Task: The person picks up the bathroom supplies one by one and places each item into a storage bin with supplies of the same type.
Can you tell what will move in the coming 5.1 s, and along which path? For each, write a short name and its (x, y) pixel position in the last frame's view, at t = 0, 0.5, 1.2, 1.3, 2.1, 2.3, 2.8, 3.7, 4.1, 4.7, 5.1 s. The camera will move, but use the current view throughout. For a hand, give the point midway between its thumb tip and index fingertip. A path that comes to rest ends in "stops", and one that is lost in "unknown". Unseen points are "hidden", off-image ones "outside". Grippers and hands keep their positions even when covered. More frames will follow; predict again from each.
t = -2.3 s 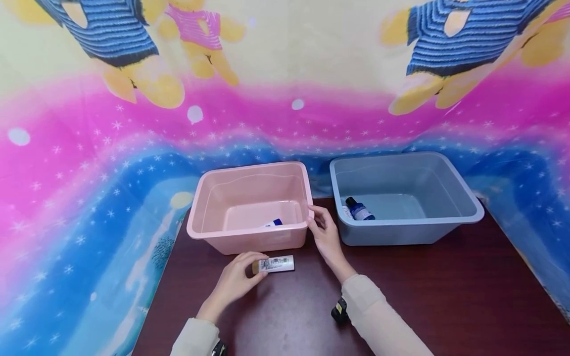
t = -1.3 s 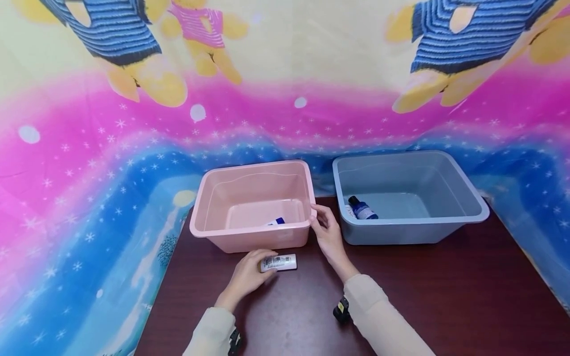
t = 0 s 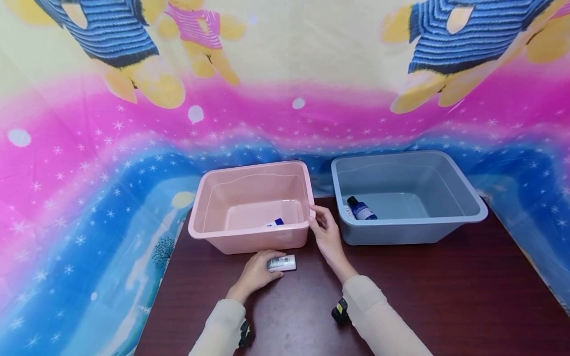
small white tube with gold cap: (278, 264) (277, 263) (277, 264) (276, 263) (274, 263) (274, 263) (275, 266) (269, 260) (269, 255) (263, 243) (259, 233)
left hand: (287, 266) (287, 265) (286, 264) (285, 264) (283, 264) (282, 263) (284, 268) (279, 261) (278, 256) (273, 244) (267, 234)

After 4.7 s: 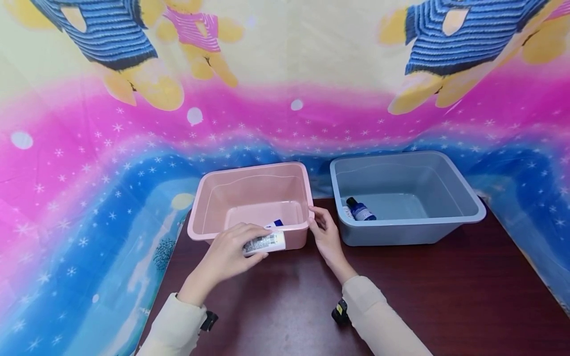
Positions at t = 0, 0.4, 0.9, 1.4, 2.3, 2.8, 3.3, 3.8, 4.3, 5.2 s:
small white tube with gold cap: (262, 244) (257, 234) (251, 223) (248, 213) (253, 202) (255, 200) (254, 201) (256, 204) (258, 208) (254, 218)
left hand: (272, 245) (266, 235) (261, 224) (257, 214) (262, 203) (262, 201) (262, 201) (262, 205) (263, 208) (257, 203)

